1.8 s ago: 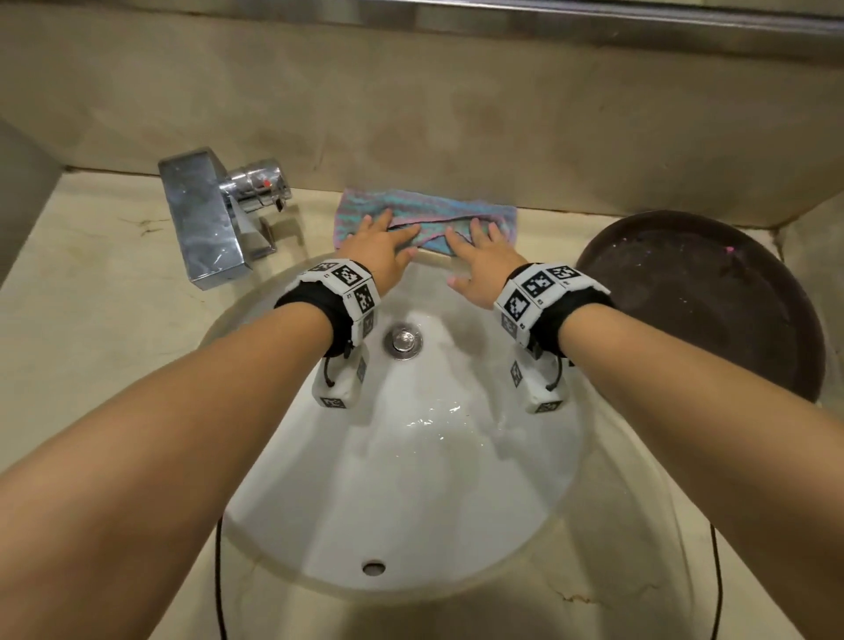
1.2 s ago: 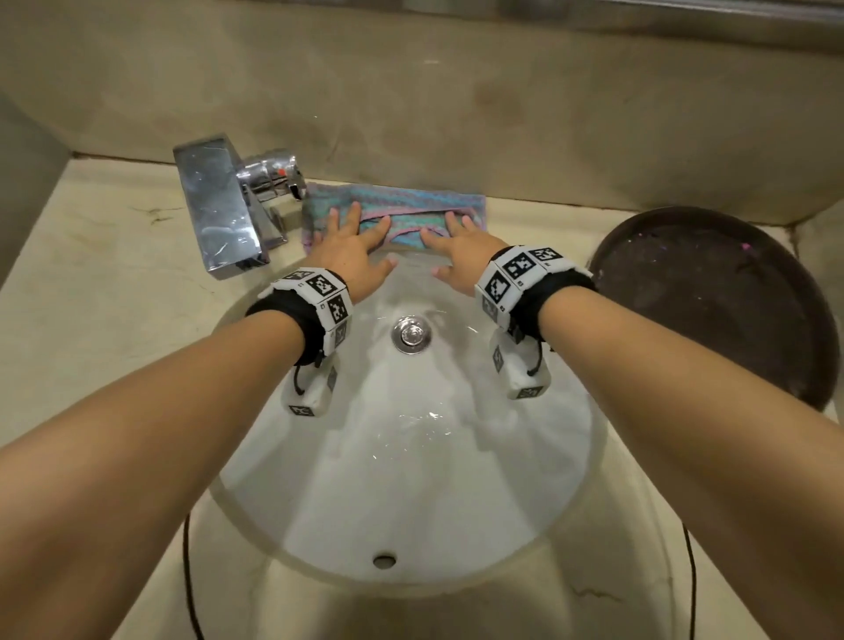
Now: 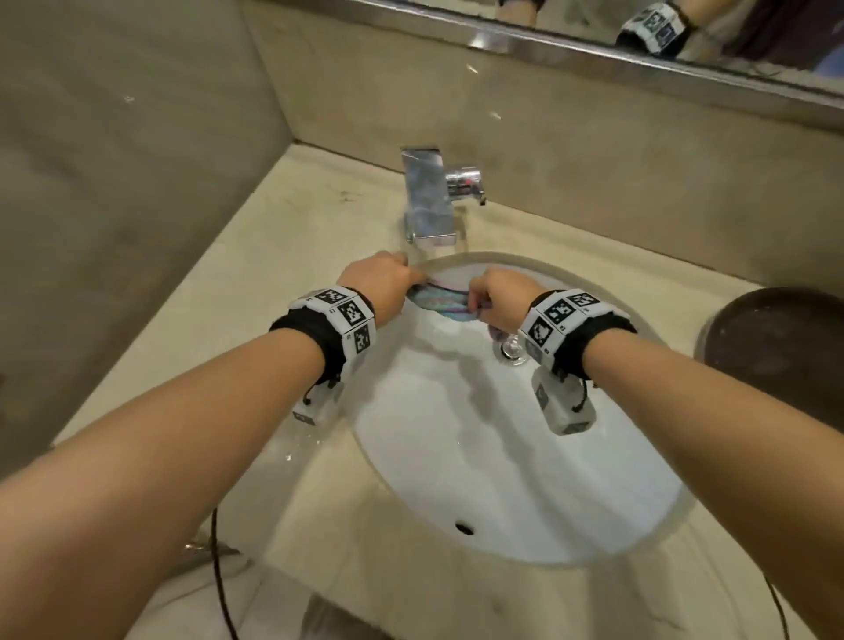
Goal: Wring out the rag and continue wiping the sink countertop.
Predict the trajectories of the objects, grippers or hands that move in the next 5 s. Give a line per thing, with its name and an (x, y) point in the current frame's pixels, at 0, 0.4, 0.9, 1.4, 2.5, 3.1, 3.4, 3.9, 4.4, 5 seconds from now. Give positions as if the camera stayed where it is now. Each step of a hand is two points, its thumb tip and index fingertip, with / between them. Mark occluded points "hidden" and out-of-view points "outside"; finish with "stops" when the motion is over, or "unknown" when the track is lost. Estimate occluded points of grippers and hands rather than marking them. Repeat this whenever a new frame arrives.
blue and pink striped rag: (443, 300) (289, 237) (308, 309) (333, 242) (341, 196) (286, 282) (254, 335) (213, 412) (255, 437) (289, 381)
left hand: (403, 291)/(427, 278) (244, 228)/(265, 214) (283, 289)/(287, 277) (316, 239)/(325, 207) (324, 203)/(334, 174) (268, 295)/(272, 258) (235, 349)/(234, 307) (199, 429)/(190, 384) (233, 449)/(225, 402) (273, 393)/(270, 349)
right hand: (489, 310)/(474, 316) (328, 252)/(321, 246) (321, 290)/(319, 280) (342, 259)/(354, 219) (349, 211)/(364, 178) (301, 295)/(306, 253) (273, 348)/(272, 300) (240, 423)/(231, 370) (275, 456)/(265, 399) (309, 399)/(308, 346)

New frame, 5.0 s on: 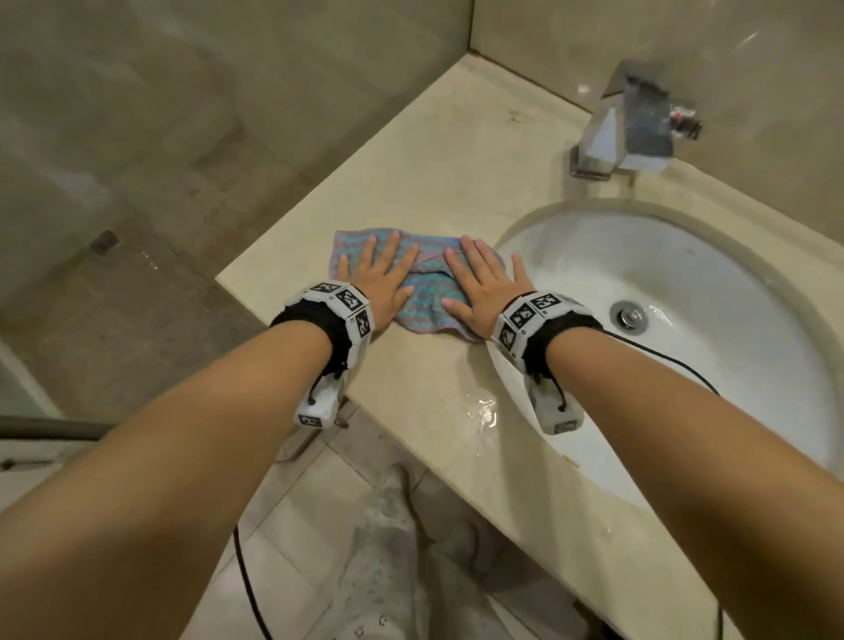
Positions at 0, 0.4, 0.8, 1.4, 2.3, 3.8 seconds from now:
blue and pink striped rag: (425, 278) (457, 222) (457, 219) (420, 337) outside outside
left hand: (409, 286)/(411, 245) (442, 228)/(451, 192) (438, 228)/(453, 191) (405, 343)/(417, 298) outside/(813, 595) outside
right hand: (443, 299)/(448, 250) (465, 243)/(483, 203) (459, 239)/(484, 199) (433, 369)/(452, 317) outside outside

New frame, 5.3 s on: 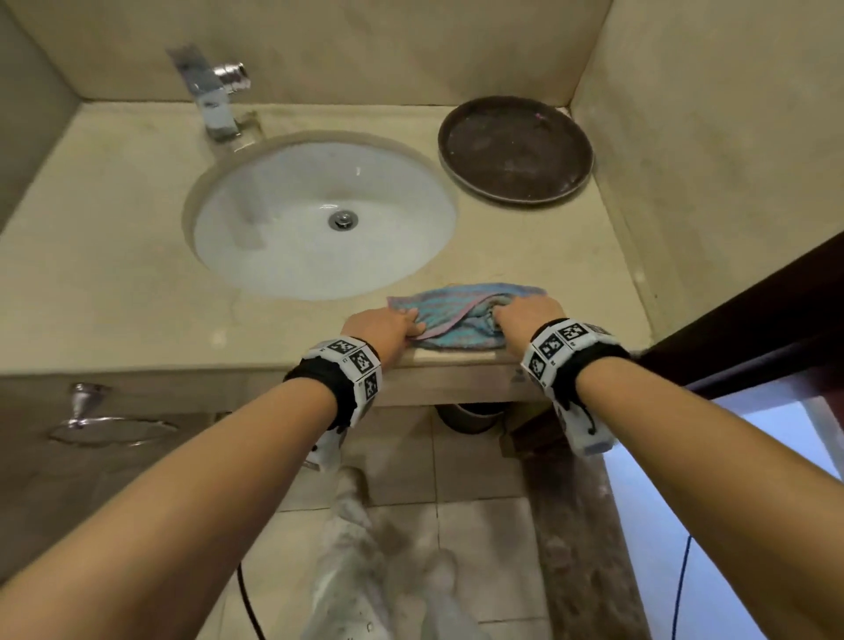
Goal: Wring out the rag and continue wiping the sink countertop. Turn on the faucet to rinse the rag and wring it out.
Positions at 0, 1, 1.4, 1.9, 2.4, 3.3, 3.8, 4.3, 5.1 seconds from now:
blue and pink striped rag: (463, 315) (373, 254) (308, 205) (227, 171) (241, 161) (255, 173) (262, 159) (267, 165) (275, 176)
left hand: (407, 330)/(426, 320) (329, 254)/(335, 259) (266, 202)/(269, 200) (220, 140)/(227, 156) (234, 136)/(236, 153) (233, 133)/(236, 147) (215, 125)/(226, 131) (233, 145)/(235, 127) (244, 168)/(234, 185)
right hand: (513, 321)/(514, 332) (425, 251)/(412, 249) (350, 205)/(340, 204) (267, 99)/(229, 70) (278, 99)/(246, 70) (262, 171)/(260, 165) (303, 147)/(293, 157) (273, 138)/(275, 155) (291, 132)/(293, 150)

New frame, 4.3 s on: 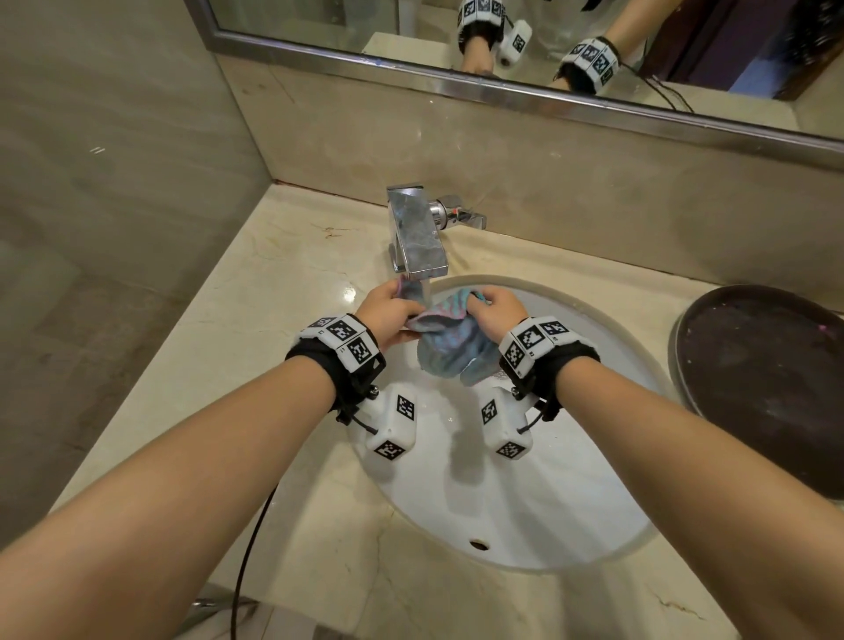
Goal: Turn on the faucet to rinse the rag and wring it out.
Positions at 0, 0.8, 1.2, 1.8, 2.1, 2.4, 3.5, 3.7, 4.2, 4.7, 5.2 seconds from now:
blue and pink striped rag: (452, 335) (453, 340) (446, 333) (428, 350) (427, 348) (410, 345) (456, 328) (450, 335) (426, 333) (432, 331) (433, 345)
left hand: (423, 310)/(430, 286) (425, 332)/(403, 338) (412, 301)/(417, 305) (397, 305)/(410, 310) (392, 306)/(402, 313) (385, 307)/(398, 316) (423, 301)/(433, 310) (424, 304)/(439, 309) (428, 326)/(435, 311) (416, 318)/(431, 310) (416, 328)/(420, 320)
right hand: (466, 300)/(461, 315) (488, 293)/(479, 303) (459, 325)/(471, 313) (456, 334)/(467, 330) (467, 300)/(477, 327) (435, 316)/(421, 316) (484, 303)/(474, 286) (458, 314)/(441, 294) (450, 342)/(432, 346) (443, 350)/(441, 312) (432, 315)/(447, 328)

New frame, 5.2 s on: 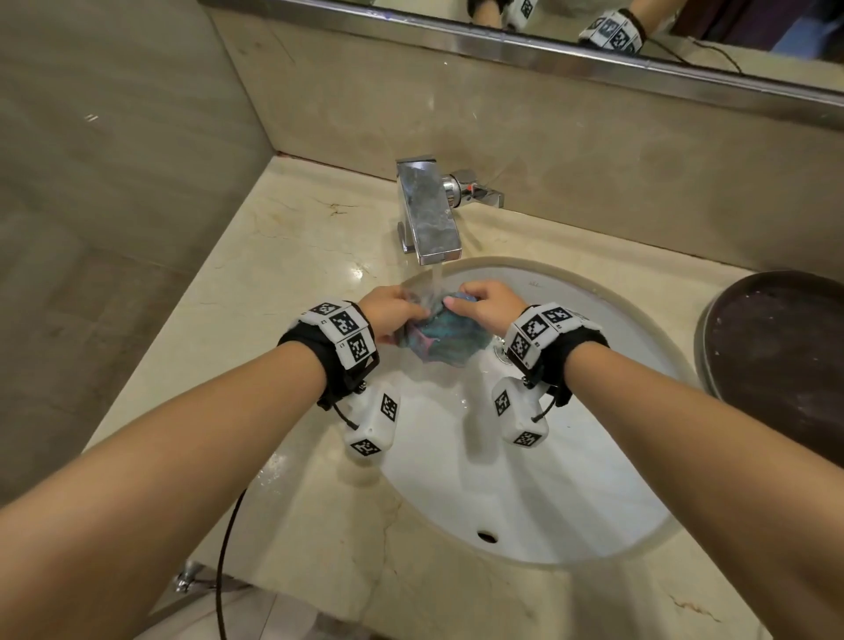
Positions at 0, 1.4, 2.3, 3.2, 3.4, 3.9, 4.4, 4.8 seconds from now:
blue and pink striped rag: (443, 333) (448, 326) (432, 323) (431, 320) (417, 327) (435, 326) (458, 310) (460, 311)
left hand: (425, 314)/(430, 306) (412, 314)/(410, 298) (433, 311)/(428, 297) (438, 281)/(440, 291) (416, 295)/(428, 295) (426, 288)/(439, 298) (427, 289)/(432, 281) (433, 287)/(448, 288)
right hand: (443, 300)/(458, 314) (471, 299)/(491, 305) (444, 332)/(440, 308) (440, 311)/(421, 302) (446, 299)/(435, 283) (445, 300)/(442, 311) (477, 291)/(482, 283) (476, 292)/(466, 290)

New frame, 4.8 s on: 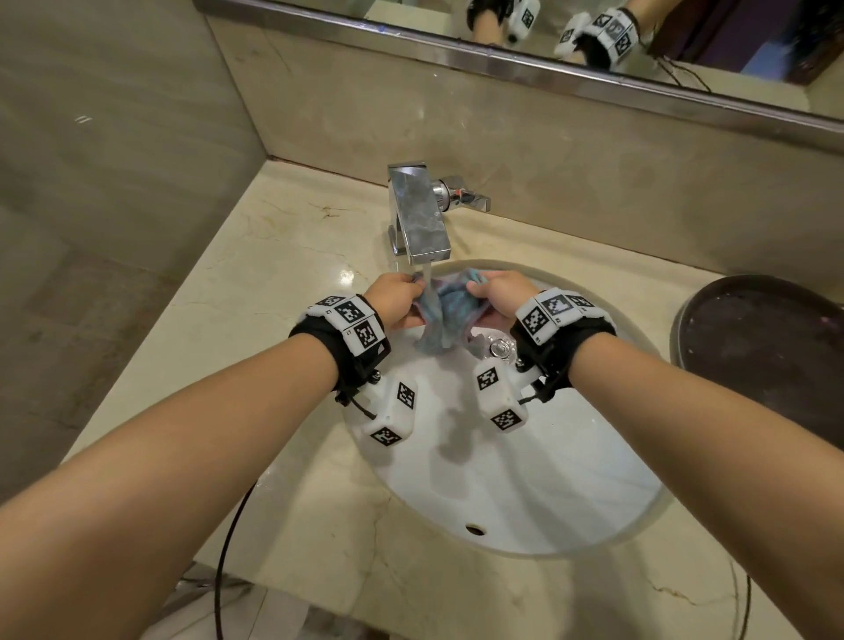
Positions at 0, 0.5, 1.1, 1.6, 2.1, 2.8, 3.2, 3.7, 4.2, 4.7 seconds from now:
blue and pink striped rag: (448, 310) (436, 310) (423, 326) (417, 326) (422, 315) (439, 318) (453, 322) (435, 326) (432, 315) (428, 316)
left hand: (423, 286)/(437, 287) (420, 298)/(436, 299) (425, 307)/(424, 294) (416, 306)/(424, 295) (438, 308)/(432, 290) (422, 309)/(415, 302) (438, 322)/(430, 289) (430, 297)/(425, 298) (411, 291)/(400, 297) (406, 314)/(411, 315)
right hand: (464, 292)/(454, 290) (444, 282)/(438, 282) (449, 299)/(430, 281) (435, 291)/(436, 292) (429, 276)/(427, 277) (449, 311)/(449, 314) (430, 302)/(440, 300) (439, 335)/(442, 326) (464, 300)/(466, 302) (459, 278)/(456, 279)

